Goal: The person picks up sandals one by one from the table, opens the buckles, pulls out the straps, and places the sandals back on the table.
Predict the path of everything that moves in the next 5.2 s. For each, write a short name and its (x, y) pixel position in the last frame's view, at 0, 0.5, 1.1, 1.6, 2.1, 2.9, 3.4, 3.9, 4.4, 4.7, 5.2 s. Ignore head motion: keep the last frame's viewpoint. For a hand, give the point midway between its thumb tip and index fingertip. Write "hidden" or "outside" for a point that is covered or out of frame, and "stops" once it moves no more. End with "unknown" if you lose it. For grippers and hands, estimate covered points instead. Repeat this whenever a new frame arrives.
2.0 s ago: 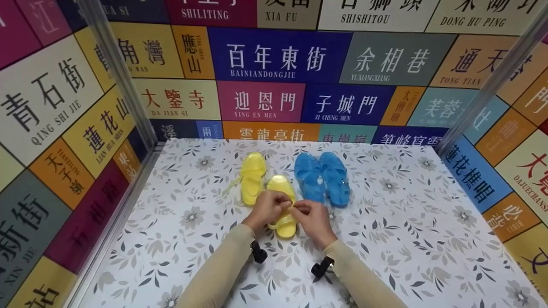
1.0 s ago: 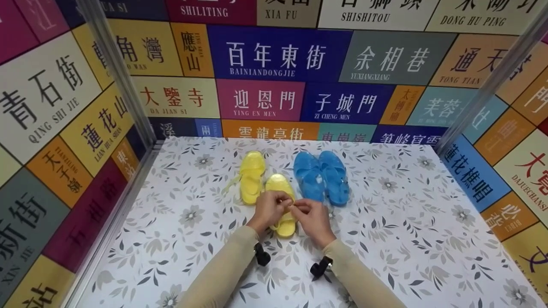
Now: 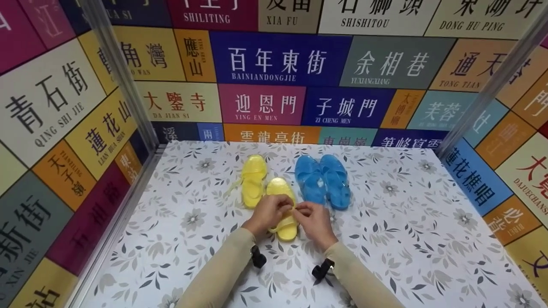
yellow sandal: (283, 209) (282, 208) (282, 208) (282, 208) (282, 208) (282, 208) (282, 207) (282, 203) (282, 195) (282, 193) (280, 186)
left hand: (297, 202) (297, 203) (294, 200) (293, 195) (286, 200) (283, 222) (286, 223) (289, 220) (288, 212) (285, 206) (285, 200)
right hand: (298, 205) (297, 205) (298, 206) (297, 204) (299, 209) (297, 222) (296, 221) (295, 216) (294, 210) (292, 206) (292, 199)

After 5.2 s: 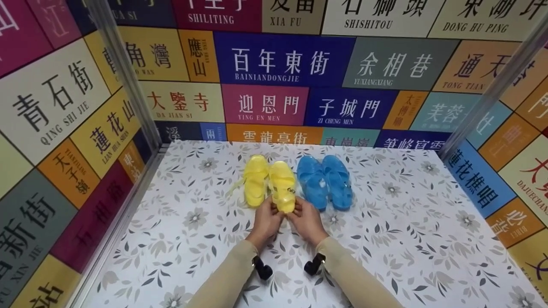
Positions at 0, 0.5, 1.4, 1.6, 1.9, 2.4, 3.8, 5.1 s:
left hand: (287, 200) (288, 197) (284, 191) (283, 191) (282, 191) (283, 208) (315, 200) (313, 201)
right hand: (294, 199) (294, 198) (291, 192) (291, 192) (291, 193) (299, 205) (329, 201) (325, 204)

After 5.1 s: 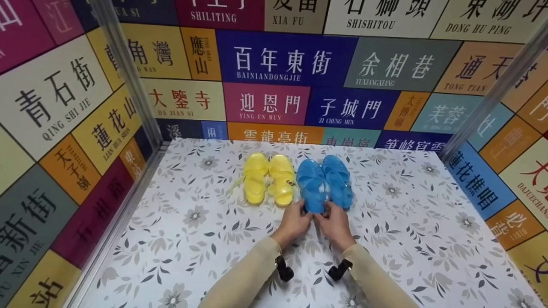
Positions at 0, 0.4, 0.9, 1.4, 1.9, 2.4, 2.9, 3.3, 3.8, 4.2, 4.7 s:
blue sandal: (312, 187) (311, 192) (311, 198) (311, 204) stops
left hand: (313, 201) (314, 208) (312, 216) (312, 222) (304, 213) (306, 207) stops
right hand: (325, 204) (324, 211) (323, 219) (324, 225) (332, 219) (317, 199) (301, 202) stops

